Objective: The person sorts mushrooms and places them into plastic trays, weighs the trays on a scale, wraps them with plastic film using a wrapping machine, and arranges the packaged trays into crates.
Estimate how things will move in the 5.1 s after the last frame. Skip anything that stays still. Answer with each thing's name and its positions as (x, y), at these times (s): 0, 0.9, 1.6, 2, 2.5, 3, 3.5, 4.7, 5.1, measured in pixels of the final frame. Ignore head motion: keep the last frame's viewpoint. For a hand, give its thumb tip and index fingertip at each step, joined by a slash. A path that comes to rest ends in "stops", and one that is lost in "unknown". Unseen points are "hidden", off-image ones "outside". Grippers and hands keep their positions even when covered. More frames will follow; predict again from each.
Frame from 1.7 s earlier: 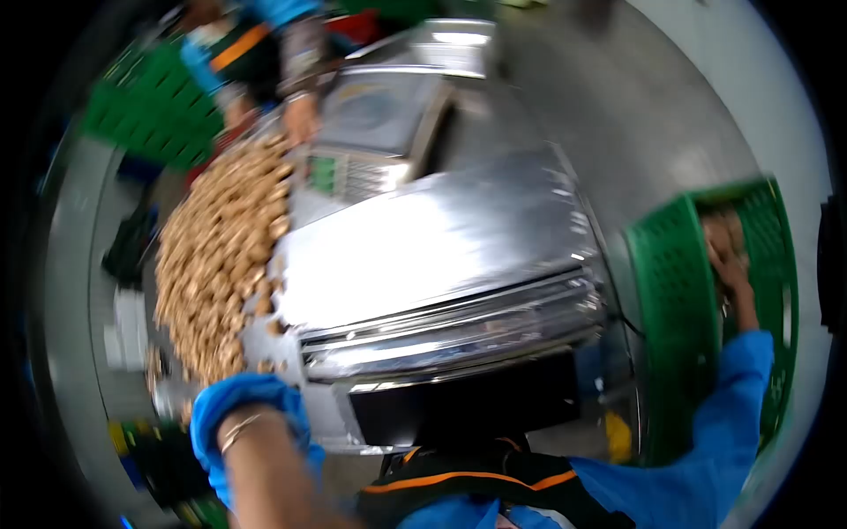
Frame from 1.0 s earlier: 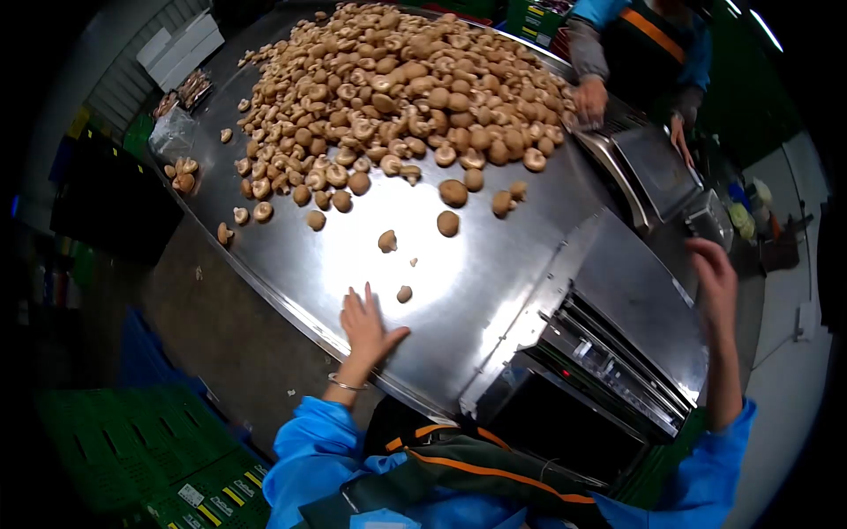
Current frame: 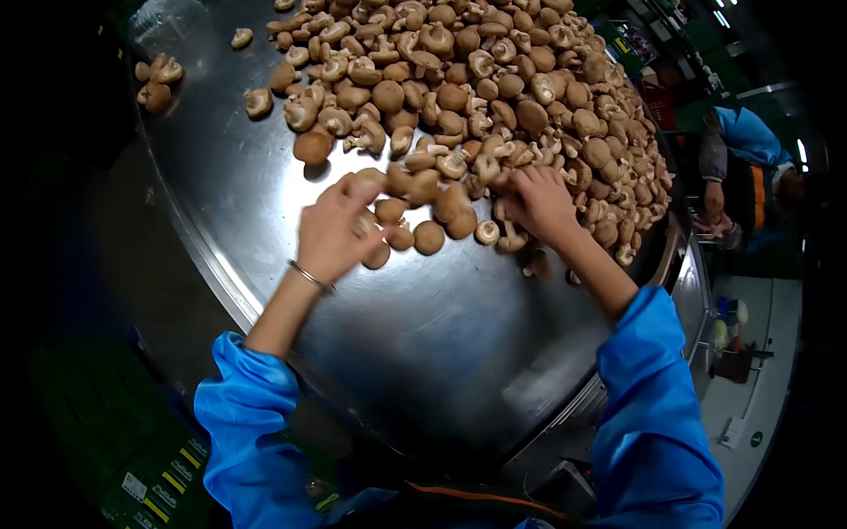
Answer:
heap of loose mushrooms: (476, 112) (484, 129) (506, 144) (507, 153) (496, 140) (466, 107) (459, 98) (450, 107) (460, 86)
left hand: (388, 231)/(377, 188) (371, 165)/(373, 157) (450, 264)/(441, 249) (407, 335)/(396, 294) (473, 276)/(451, 229) (183, 289)/(160, 269) (403, 259)/(408, 232) (413, 345)/(406, 306) (299, 76)/(261, 62)
right hand: (519, 201)/(512, 178) (484, 176)/(487, 165) (547, 215)/(545, 209) (581, 226)/(580, 223) (530, 237)/(537, 228) (403, 208)/(397, 178) (485, 181)/(477, 164) (282, 291)/(272, 272) (496, 79)/(505, 42)

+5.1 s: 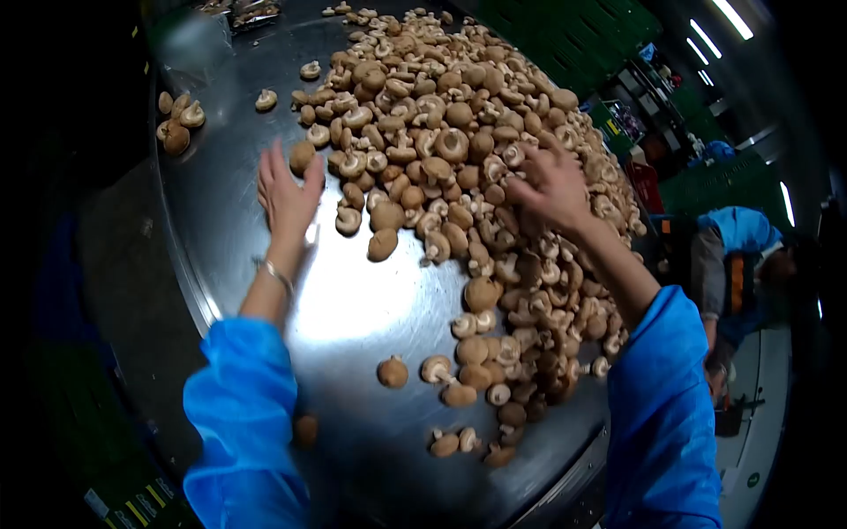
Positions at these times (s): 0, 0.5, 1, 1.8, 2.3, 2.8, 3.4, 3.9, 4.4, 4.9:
clear tray of mushrooms: hidden hidden hidden (656, 485) (644, 509) (646, 510) (644, 505) (644, 505) (646, 522) outside
heap of loose mushrooms: (476, 198) (498, 200) (536, 242) (574, 298) stops
clear plastic wrapping film: hidden hidden hidden outside outside outside outside (685, 511) (646, 525) outside
left hand: (325, 165)/(289, 140) (478, 197)/(446, 170) (550, 396)/(561, 349) (651, 493)/(661, 469) outside outside outside (711, 487)/(706, 490) (680, 510)/(661, 510) outside
right hand: (508, 190)/(519, 151) (527, 216)/(531, 186) (591, 372)/(603, 330) (660, 503)/(660, 493) outside outside/(645, 525) outside (704, 513)/(703, 514) (671, 523)/(654, 517) outside

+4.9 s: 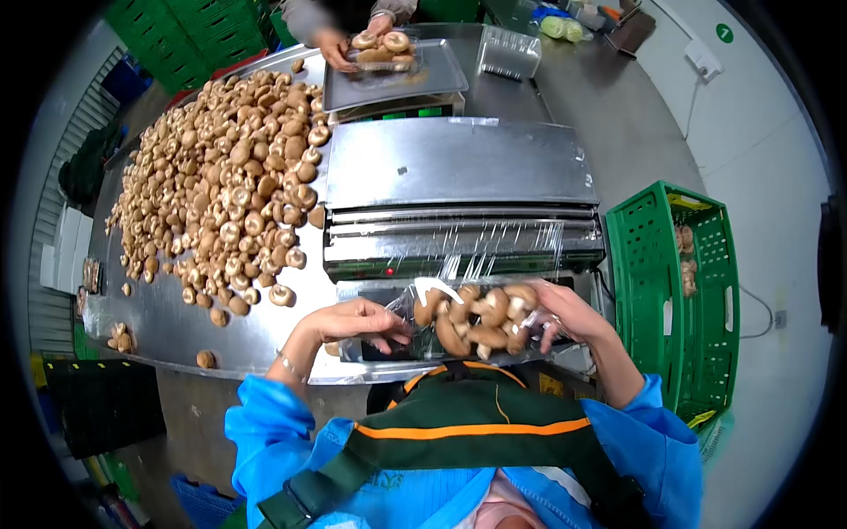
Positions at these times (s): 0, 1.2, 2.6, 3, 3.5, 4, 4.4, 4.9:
clear tray of mushrooms: (474, 319) (554, 364) hidden hidden hidden hidden (694, 313) (694, 313)
clear tray of mushrooms: (381, 52) (381, 52) (381, 52) (381, 52) (381, 52) (381, 52) (462, 176) (467, 173)
clear plastic wrapping film: (466, 311) (550, 362) hidden hidden hidden hidden hidden hidden
left hand: (393, 307)/(409, 324) (540, 365)/(549, 356) unknown
right hand: (541, 290)/(520, 291) (630, 379)/(612, 343) unknown

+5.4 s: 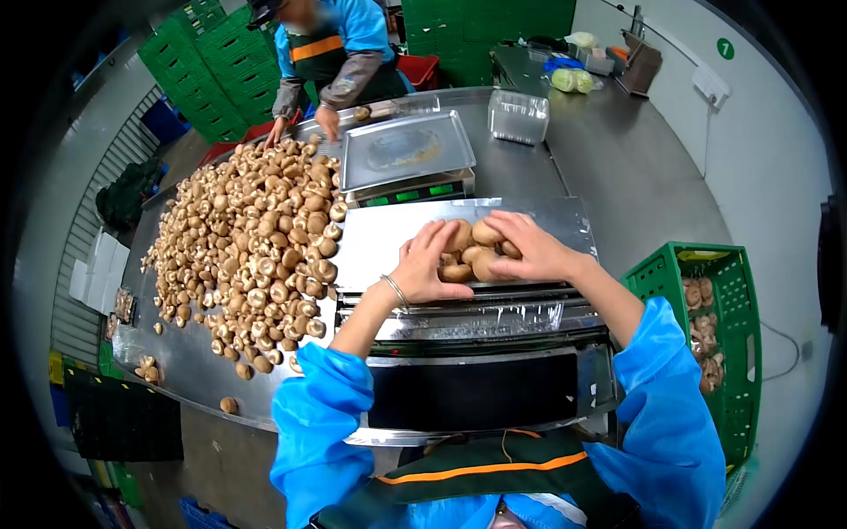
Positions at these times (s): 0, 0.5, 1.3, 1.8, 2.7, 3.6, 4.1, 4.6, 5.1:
clear tray of mushrooms: (474, 250) (484, 245) (486, 243) (486, 243) (486, 243) (475, 396) (472, 441) (462, 479) (730, 409)
clear plastic wrapping film: (483, 319) (483, 319) (483, 319) (476, 315) (478, 231) (471, 389) (467, 441) (465, 477) (725, 412)
left hand: (470, 296)/(457, 224) (482, 283)/(464, 216) (376, 322)/(363, 309) (378, 331)/(362, 326) (428, 178)/(442, 182) (396, 395)/(410, 393) (339, 410)/(347, 416) (455, 419)/(477, 414) (562, 414)/(583, 366)
right hand: (495, 267)/(490, 220) (497, 268)/(495, 208) (586, 281)/(589, 269) (566, 291)/(578, 294) (515, 177)/(510, 179) (532, 370)/(517, 366) (561, 418)/(559, 412) (498, 476)/(477, 454) (758, 407)/(751, 388)

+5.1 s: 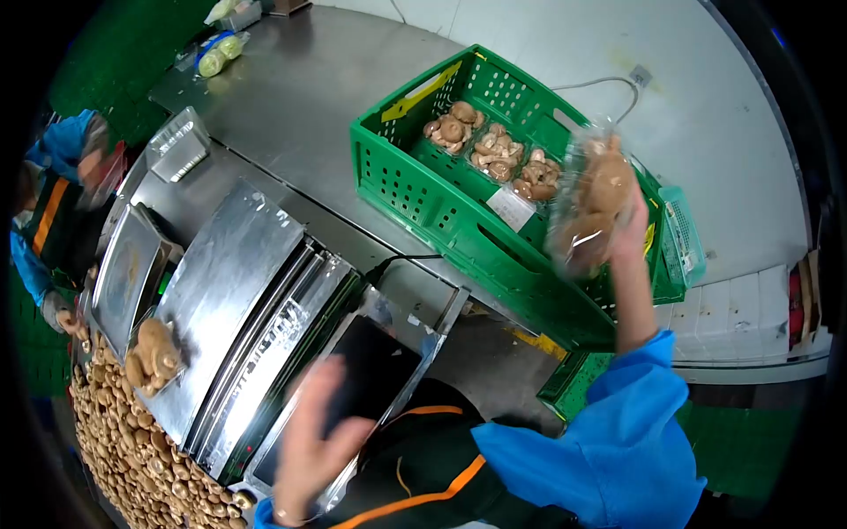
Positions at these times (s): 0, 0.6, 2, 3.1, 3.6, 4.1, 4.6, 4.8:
clear tray of mushrooms: (592, 202) (580, 213) (568, 213) stops
clear tray of mushrooms: (153, 356) (153, 356) (153, 356) (193, 446) (293, 450) (366, 475) (350, 474) (591, 260)
clear plastic wrapping film: (271, 357) (271, 357) (268, 376) (257, 364) (328, 394) (408, 448) (365, 427) (557, 237)
left hand: (352, 431)/(320, 377) (144, 408)/(147, 401) (211, 471)/(219, 486) (163, 441)/(182, 405) (259, 469)/(273, 466) (348, 483)/(353, 478) (339, 437)/(342, 421) (352, 412)/(350, 398)
right hand: (627, 180)/(596, 169) (595, 179)/(590, 181) (300, 327)/(319, 331) (208, 346)/(217, 340) (352, 367)/(347, 357) (403, 423)/(400, 418) (436, 411)/(383, 380) (620, 198)/(583, 193)

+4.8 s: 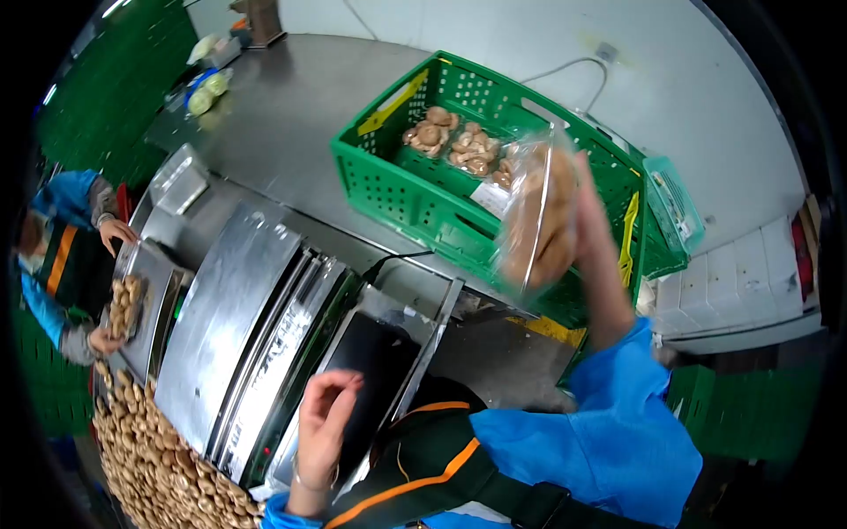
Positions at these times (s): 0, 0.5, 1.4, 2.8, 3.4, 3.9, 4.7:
clear tray of mushrooms: (539, 216) (593, 203) (560, 233) (560, 233) (560, 233) hidden hidden
clear tray of mushrooms: (124, 307) (124, 307) (124, 307) (124, 307) (252, 306) (297, 362) (390, 450)
clear plastic wrapping film: (285, 364) (285, 364) (285, 364) (286, 384) (236, 313) (281, 380) (389, 446)
left hand: (349, 393)/(346, 380) (302, 392)/(302, 385) (170, 445)/(147, 438) (237, 483)/(242, 497) (168, 341)/(180, 333) (185, 449)/(201, 421) (303, 519)/(313, 520)
right hand: (581, 164)/(546, 166) (611, 175)/(623, 178) (441, 99)/(435, 92) (317, 344)/(336, 349) (190, 294)/(190, 292) (215, 360)/(231, 359) (410, 372)/(402, 368)

